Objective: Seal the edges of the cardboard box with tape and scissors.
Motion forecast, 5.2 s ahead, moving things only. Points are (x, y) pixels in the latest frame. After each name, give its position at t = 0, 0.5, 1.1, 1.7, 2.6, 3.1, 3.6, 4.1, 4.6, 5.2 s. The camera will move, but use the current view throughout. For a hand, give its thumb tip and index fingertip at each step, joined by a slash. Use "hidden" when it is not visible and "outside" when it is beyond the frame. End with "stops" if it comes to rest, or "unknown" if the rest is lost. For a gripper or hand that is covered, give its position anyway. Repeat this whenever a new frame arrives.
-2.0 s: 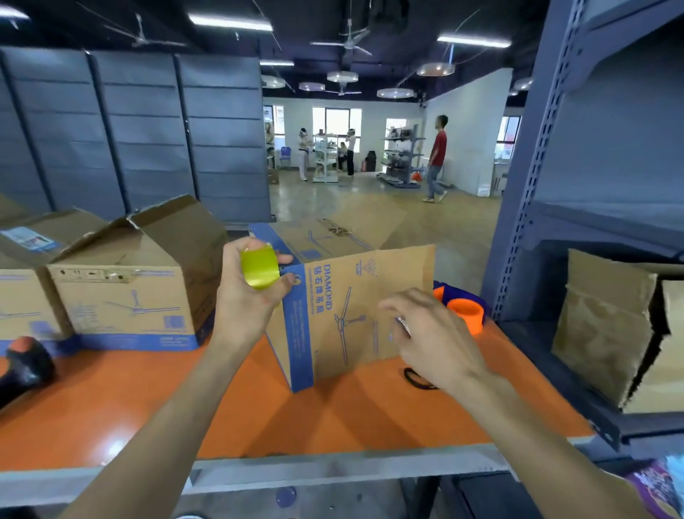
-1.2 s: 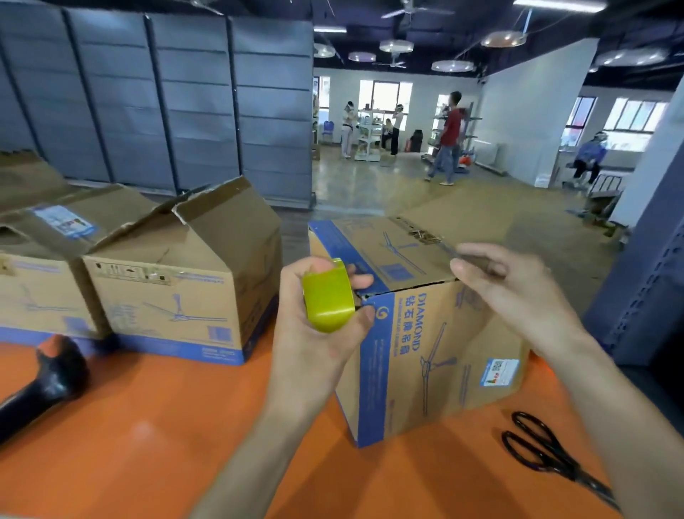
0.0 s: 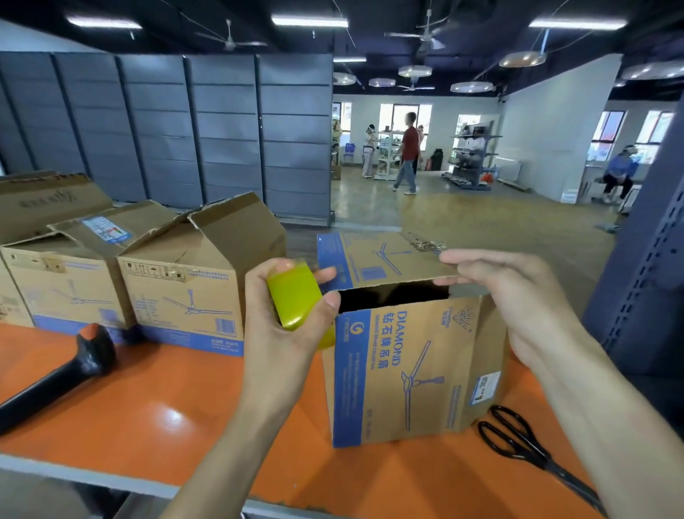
brown and blue cardboard box: (406, 342) (386, 351) (398, 342) (406, 341) (406, 334) (395, 337) (398, 336) (393, 336) stops
yellow tape roll: (298, 300) (295, 272) (277, 265) (281, 280) (287, 301) (281, 304) (286, 298) (283, 299) (283, 294) (283, 292)
left hand: (337, 296)/(298, 271) (326, 284)/(301, 249) (315, 286)/(285, 243) (309, 305)/(293, 255) (317, 316)/(296, 276) (319, 308)/(289, 274) (324, 303)/(293, 271) (321, 303)/(288, 271) stops
right hand: (461, 268)/(441, 259) (383, 312)/(399, 294) (315, 327)/(355, 344) (308, 329)/(340, 340) (329, 323)/(337, 314) (329, 325)/(344, 297) (432, 268)/(447, 255) (444, 273)/(419, 265) (416, 292)/(423, 265) (419, 302)/(431, 275)

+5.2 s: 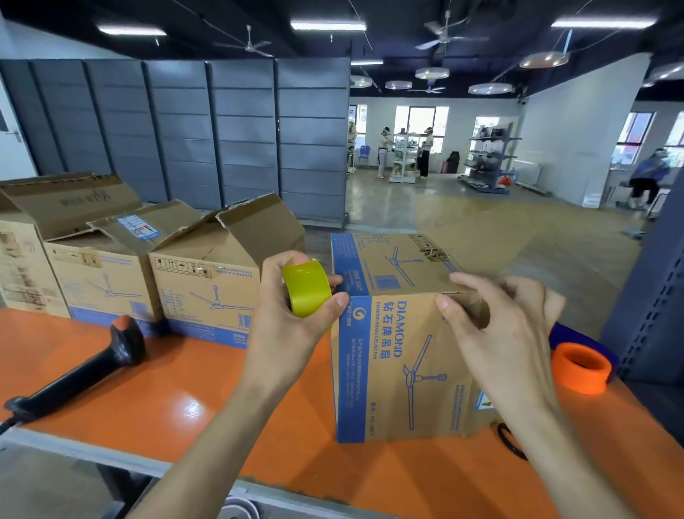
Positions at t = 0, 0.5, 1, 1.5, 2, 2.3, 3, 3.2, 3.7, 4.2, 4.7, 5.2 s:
brown and blue cardboard box: (406, 337) (405, 337) (429, 329) (429, 329) (429, 329) (429, 329) (429, 329) (429, 329) (430, 320) (425, 310) (432, 313) (437, 318)
yellow tape roll: (307, 288) (305, 286) (315, 376) (398, 433) (384, 374) (380, 342) (351, 282) (340, 315) (339, 279) (341, 280) (359, 279) (406, 320)
left hand: (343, 296)/(311, 265) (346, 294)/(310, 261) (324, 323)/(333, 337) (391, 316)/(401, 322) (372, 244)/(374, 233) (365, 243)/(369, 234) (347, 224)/(347, 222) (337, 205)/(340, 203) (360, 217)/(352, 219) (363, 219)/(363, 219) (372, 227)/(369, 227) (361, 238)/(364, 240)
right hand: (439, 301)/(450, 275) (425, 301)/(437, 276) (342, 417)/(358, 314) (372, 394)/(423, 291) (372, 341)/(432, 246) (374, 295)/(385, 278) (355, 289)/(358, 249) (355, 299)/(357, 270) (330, 290)/(329, 245) (337, 313)/(323, 275) (351, 315)/(336, 272) (406, 325)/(403, 282)

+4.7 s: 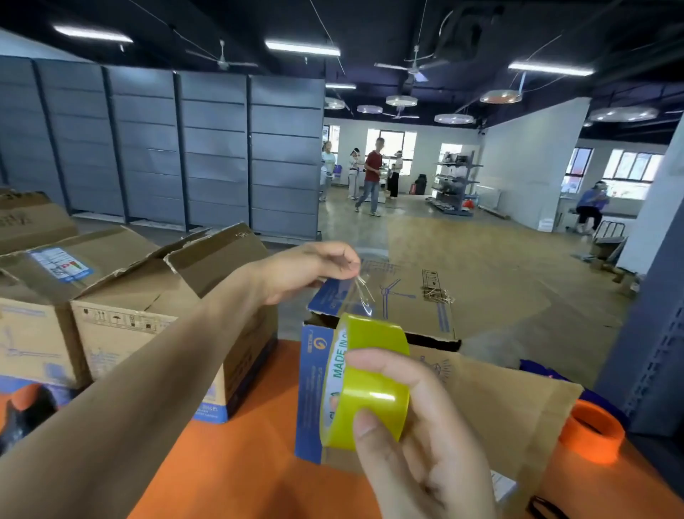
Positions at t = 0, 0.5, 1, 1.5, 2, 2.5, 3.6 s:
brown and blue cardboard box: (427, 369) (435, 379) (440, 385) (437, 383) (431, 390) (425, 393) (430, 396)
yellow tape roll: (364, 383) (447, 472) (464, 462) (428, 461) (452, 508) outside outside
left hand: (362, 273)/(359, 274) (351, 289)/(355, 295) (368, 287)/(372, 286) (363, 300)/(367, 302) (360, 300)/(365, 302) (360, 314)/(348, 323) (352, 311)/(368, 303)
right hand: (353, 436)/(333, 377) (447, 478)/(439, 405) (390, 468)/(426, 378) (388, 445)/(408, 379) (412, 482)/(425, 400) outside/(430, 442) outside/(435, 458)

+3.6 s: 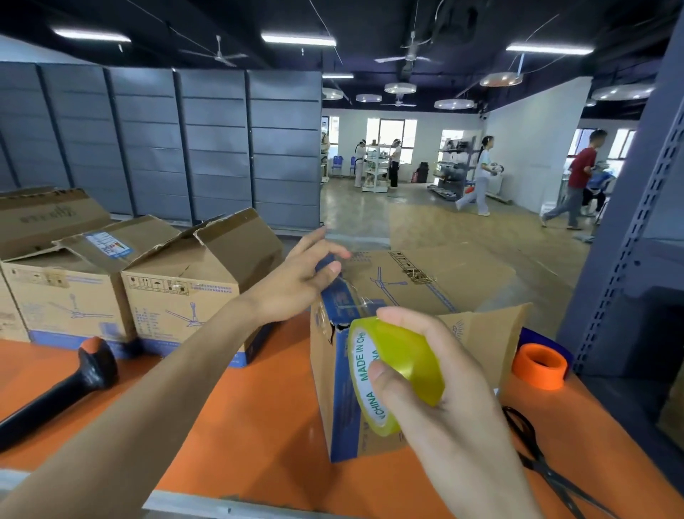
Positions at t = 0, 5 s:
brown and blue cardboard box: (406, 337) (451, 356)
yellow tape roll: (394, 375) (455, 401)
left hand: (338, 265)/(351, 260) (403, 361)/(404, 316)
right hand: (371, 371)/(372, 318) (529, 323)/(499, 320)

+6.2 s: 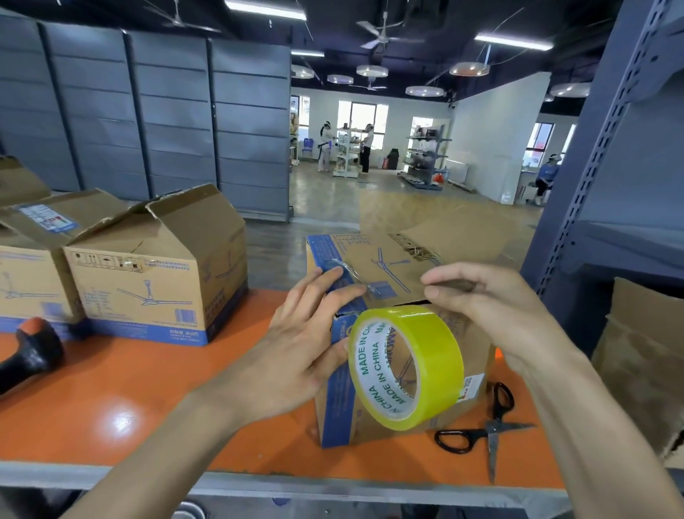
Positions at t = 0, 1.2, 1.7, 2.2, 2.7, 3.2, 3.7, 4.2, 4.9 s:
brown and blue cardboard box: (395, 326) (394, 322) (390, 319) (392, 322) (399, 326) (401, 325) (405, 328) (414, 333) (414, 341)
yellow tape roll: (405, 367) (405, 367) (405, 367) (405, 367) (405, 367) (405, 367) (405, 367) (397, 361) (388, 401)
left hand: (350, 338)/(365, 286) (344, 315)/(356, 282) (344, 314)/(354, 288) (341, 307)/(351, 286) (339, 309)/(351, 284) (342, 298)/(354, 285) (353, 287)/(371, 286) (369, 299)/(379, 282) (379, 300)/(381, 280)
right hand: (423, 291)/(421, 276) (431, 279)/(419, 267) (424, 279)/(410, 267) (424, 283)/(415, 266) (423, 288)/(424, 274) (422, 287)/(425, 275) (424, 299)/(426, 287) (389, 351)/(387, 298) (381, 383)/(393, 337)

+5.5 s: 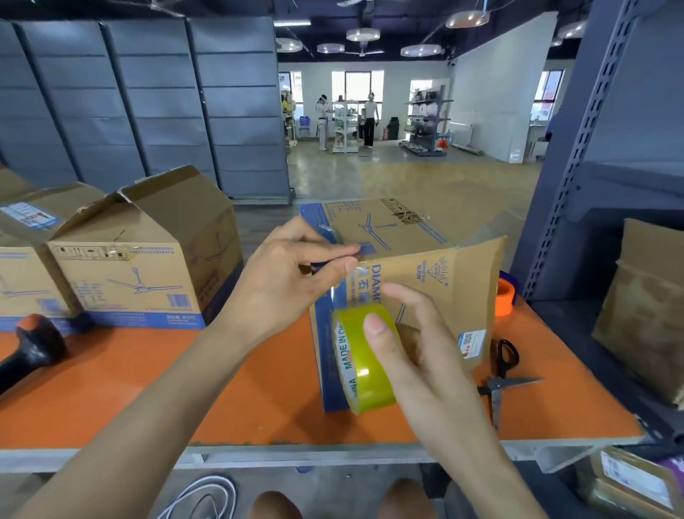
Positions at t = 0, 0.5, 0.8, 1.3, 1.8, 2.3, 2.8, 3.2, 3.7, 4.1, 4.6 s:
brown and blue cardboard box: (398, 297) (400, 296) (405, 301) (407, 309) (407, 309) (403, 305) (400, 304) (397, 308) (401, 311) (402, 314) (424, 328)
yellow tape roll: (368, 357) (365, 382) stops
black scissors: (496, 383) (496, 383) (496, 383) (496, 383) (496, 383) (496, 383) (496, 383) (496, 383) (496, 383) (496, 383) (498, 403)
left hand: (354, 259)/(360, 240) (354, 257)/(358, 240) (353, 258)/(357, 241) (353, 256)/(355, 241) (354, 257)/(361, 240) (351, 261)/(362, 242) (350, 280)/(345, 234) (342, 277)/(346, 244) (351, 293)/(351, 247) (339, 299)/(346, 242) (356, 339)/(336, 296)
right hand: (377, 317)/(381, 283) (366, 331)/(367, 311) (424, 282)/(422, 260) (436, 266)/(465, 254) (447, 267)/(458, 258) (438, 261)/(435, 244) (363, 260)/(362, 257) (363, 266)/(369, 256) (357, 276)/(372, 258) (406, 280)/(399, 255) (514, 385)/(480, 366)

